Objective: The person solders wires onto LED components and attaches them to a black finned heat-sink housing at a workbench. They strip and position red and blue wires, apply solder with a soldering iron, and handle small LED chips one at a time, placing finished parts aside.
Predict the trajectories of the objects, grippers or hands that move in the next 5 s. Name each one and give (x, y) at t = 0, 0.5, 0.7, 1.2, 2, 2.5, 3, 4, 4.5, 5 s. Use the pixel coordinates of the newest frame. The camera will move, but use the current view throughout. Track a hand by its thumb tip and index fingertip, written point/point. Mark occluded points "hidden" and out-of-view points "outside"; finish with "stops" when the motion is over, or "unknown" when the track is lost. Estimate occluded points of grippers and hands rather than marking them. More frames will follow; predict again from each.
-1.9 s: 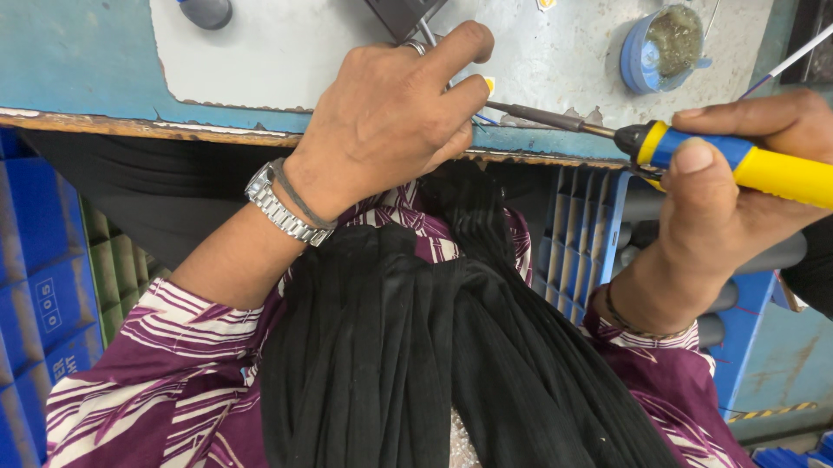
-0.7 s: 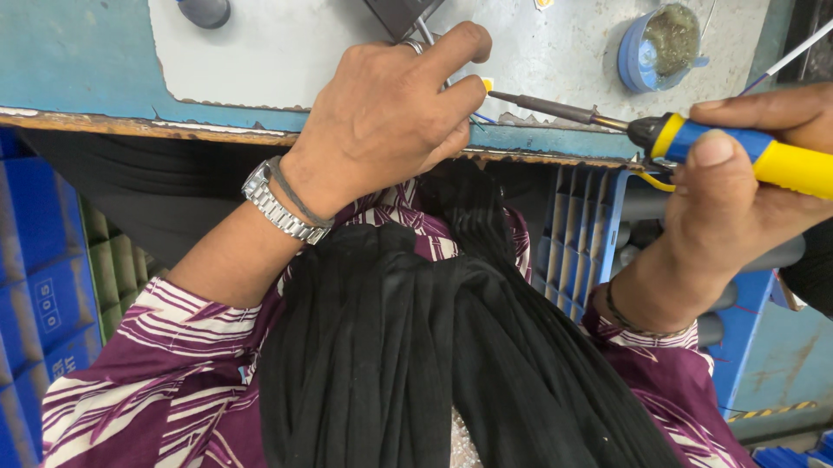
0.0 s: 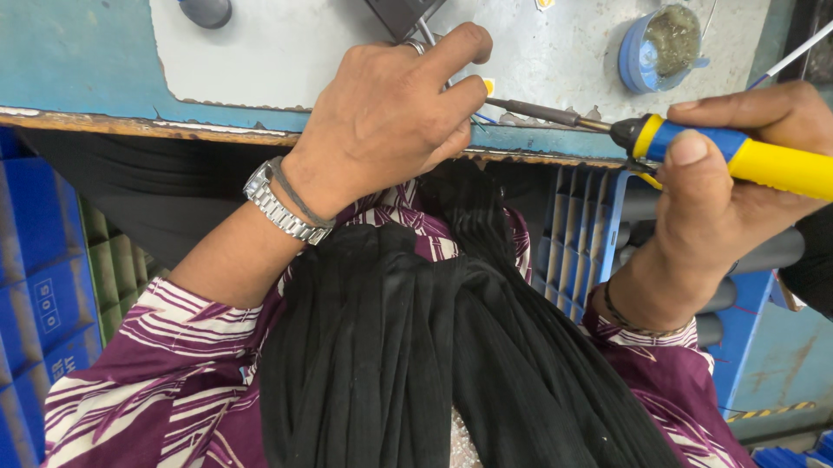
yellow and blue soldering iron: (679, 142) (685, 146) (682, 142) (691, 143) (678, 139) (677, 135) (694, 139) (702, 196) (685, 196) (664, 192)
white cable with red and blue wires: (429, 35) (429, 35) (428, 34) (428, 33) (428, 34) (427, 35) (428, 31) (430, 55) (429, 58) (423, 55)
left hand: (459, 107)/(446, 101) (458, 106)/(445, 100) (460, 102)/(446, 100) (459, 107)/(448, 98) (458, 106)/(442, 100) (457, 104)/(442, 99) (456, 104)/(441, 98) (459, 129)/(446, 121) (458, 132)/(446, 125) (455, 132)/(439, 122)
right hand: (688, 132)/(698, 123) (695, 135)/(700, 129) (690, 130)/(699, 124) (699, 133)/(703, 127) (686, 133)/(694, 126) (693, 130)/(698, 121) (699, 133)/(703, 124) (746, 215)/(749, 185) (726, 212)/(722, 184) (681, 218)/(696, 186)

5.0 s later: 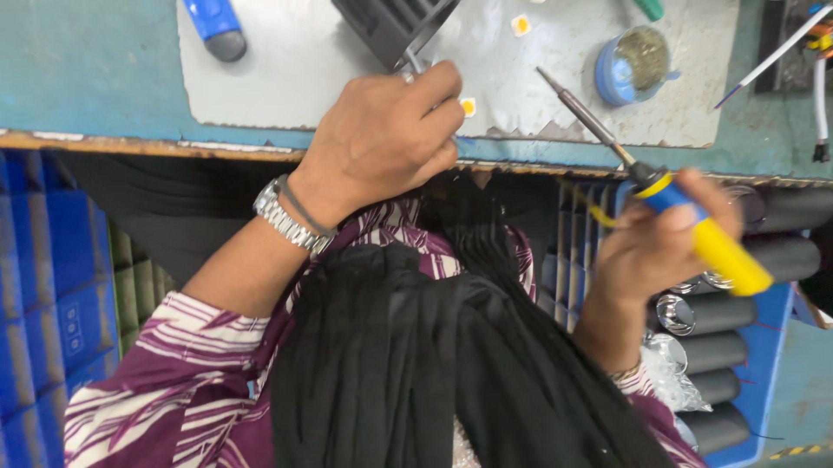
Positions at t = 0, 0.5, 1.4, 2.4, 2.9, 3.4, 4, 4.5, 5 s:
yellow and blue soldering iron: (661, 192) (560, 218) (735, 94) (742, 82) (749, 79) stops
white cable with red and blue wires: (416, 64) (423, 56) (405, 46) (403, 39) (401, 45) (403, 43) (405, 40) (404, 42) (400, 54)
left hand: (449, 137)/(434, 126) (456, 129)/(442, 118) (429, 125)/(414, 114) (424, 120)/(411, 108) (424, 125)/(409, 113) (425, 123)/(411, 111) (425, 121)/(410, 112) (424, 126)/(409, 114) (420, 135)/(406, 123)
right hand: (680, 216)/(694, 186) (533, 247)/(558, 233) (796, 79)/(771, 82) (807, 70)/(773, 69) (816, 68)/(780, 70) (813, 75)/(779, 70) (822, 74)/(784, 72) (819, 69)/(789, 58) (821, 66)/(786, 66)

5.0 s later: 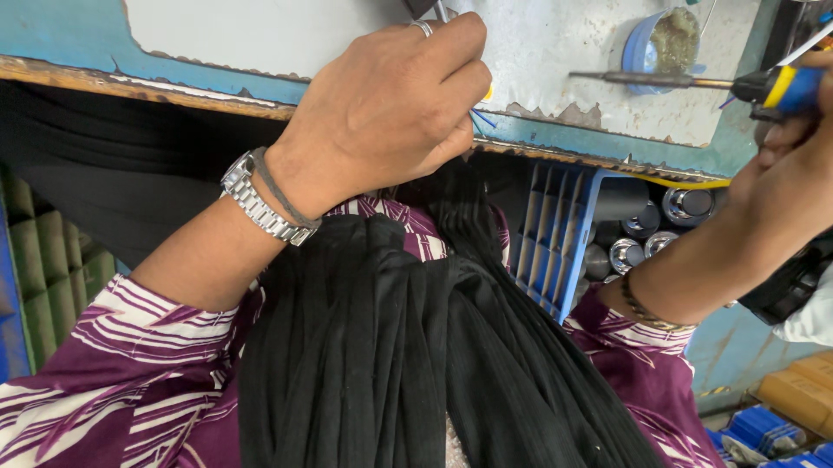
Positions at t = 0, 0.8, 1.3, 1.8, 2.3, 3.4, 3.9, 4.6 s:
yellow and blue soldering iron: (773, 88) (773, 129) (731, 172) (724, 180) (731, 198) (686, 162) (680, 157) (680, 166)
white cable with red and blue wires: (444, 12) (477, 137) (486, 139) (473, 129) (474, 137) (459, 18) (459, 22) (460, 15)
left hand: (451, 112)/(442, 98) (451, 124)/(449, 114) (458, 127)/(455, 117) (450, 123)/(450, 115) (454, 124)/(443, 121) (466, 125)/(454, 101) (466, 128)/(450, 109) (468, 124)/(457, 100)
right hand: outside/(806, 78) (826, 204)/(766, 197) (783, 210)/(757, 177) (772, 213)/(743, 189) (790, 221)/(766, 189) (724, 156)/(713, 142) (708, 138)/(699, 140) (694, 161)/(693, 150)

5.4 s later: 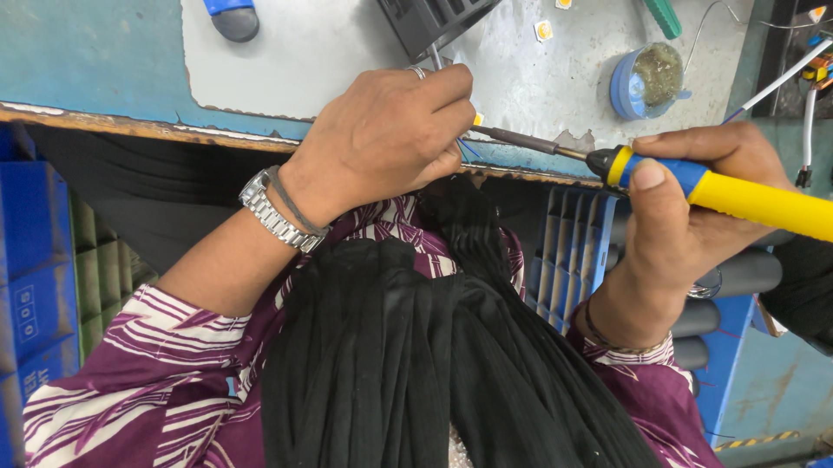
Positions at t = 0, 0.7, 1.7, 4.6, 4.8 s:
yellow and blue soldering iron: (638, 170) (647, 167) (645, 158) (643, 204) (639, 202)
white cable with red and blue wires: (437, 60) (438, 54) (441, 53) (477, 115) (477, 115)
left hand: (452, 147)/(437, 127) (452, 145)/(440, 121) (456, 143)/(444, 120) outside/(676, 453) (511, 279)/(504, 269)
right hand: (645, 163)/(651, 156) (656, 161)/(665, 154) (654, 144)/(661, 142) (643, 257)/(656, 215) (631, 249)/(643, 220)

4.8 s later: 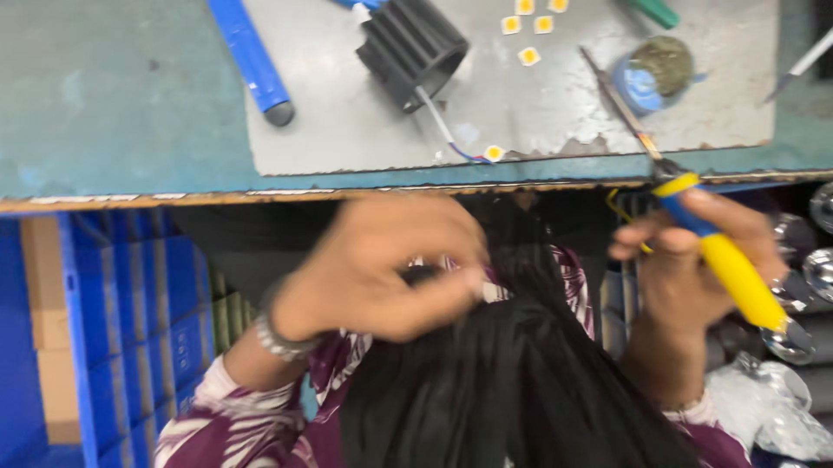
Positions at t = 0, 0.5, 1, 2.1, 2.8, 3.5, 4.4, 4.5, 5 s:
yellow and blue soldering iron: (677, 189) (612, 163) (559, 116) (612, 63) (578, 101) (564, 105) (564, 92) (566, 91) (562, 96)
black finned heat-sink housing: (411, 52) (411, 52) (411, 52) (409, 19) (420, 52) (432, 38) stops
white cable with red and blue wires: (444, 130) (422, 112) (418, 100) (461, 125) (447, 85) (447, 78) stops
yellow and white LED chip: (493, 153) (493, 153) (485, 156) (520, 136) (513, 139) (497, 143) (489, 139) (490, 139) (482, 141)
left hand: (493, 279)/(483, 269) (442, 182)/(459, 152) (445, 165)/(457, 155) (449, 134)/(449, 121) (459, 149)/(459, 139) (472, 145)/(459, 133) (456, 162)/(453, 144) (457, 162)/(456, 146) (452, 163)/(442, 152)
right hand: (674, 242)/(690, 207) (600, 241)/(618, 188) (525, 169)/(542, 142) (513, 139)/(601, 90) (517, 142)/(541, 133) (513, 143)/(537, 123) (501, 140)/(534, 109) stops

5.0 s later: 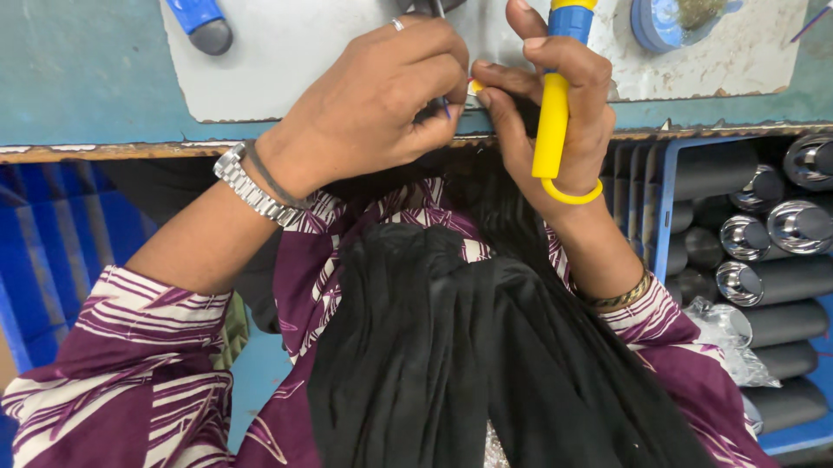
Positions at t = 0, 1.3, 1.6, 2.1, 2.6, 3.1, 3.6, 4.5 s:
yellow and blue soldering iron: (566, 39) (468, 27) (493, 4) (496, 8) (505, 23) (536, 108) (599, 131) (667, 173)
white cable with red and blue wires: (441, 12) (373, 40) (354, 35) (374, 29) (392, 32) (396, 39) (401, 35) (431, 43)
yellow and white LED chip: (475, 87) hidden (459, 71) (464, 76) (469, 80) stops
left hand: (446, 112)/(437, 100) (389, 109)/(390, 90) (356, 118)/(358, 96) (381, 105)/(379, 90) (400, 96)/(397, 88) (405, 107)/(397, 98) (408, 106)/(401, 100) (433, 108)/(434, 95)
right hand: (492, 85)/(539, 58) (433, 104)/(436, 65) (443, 87)/(460, 41) (451, 93)/(472, 32) (456, 100)/(480, 49) (490, 158)/(524, 137) (538, 162)/(590, 155) (621, 192)/(660, 183)

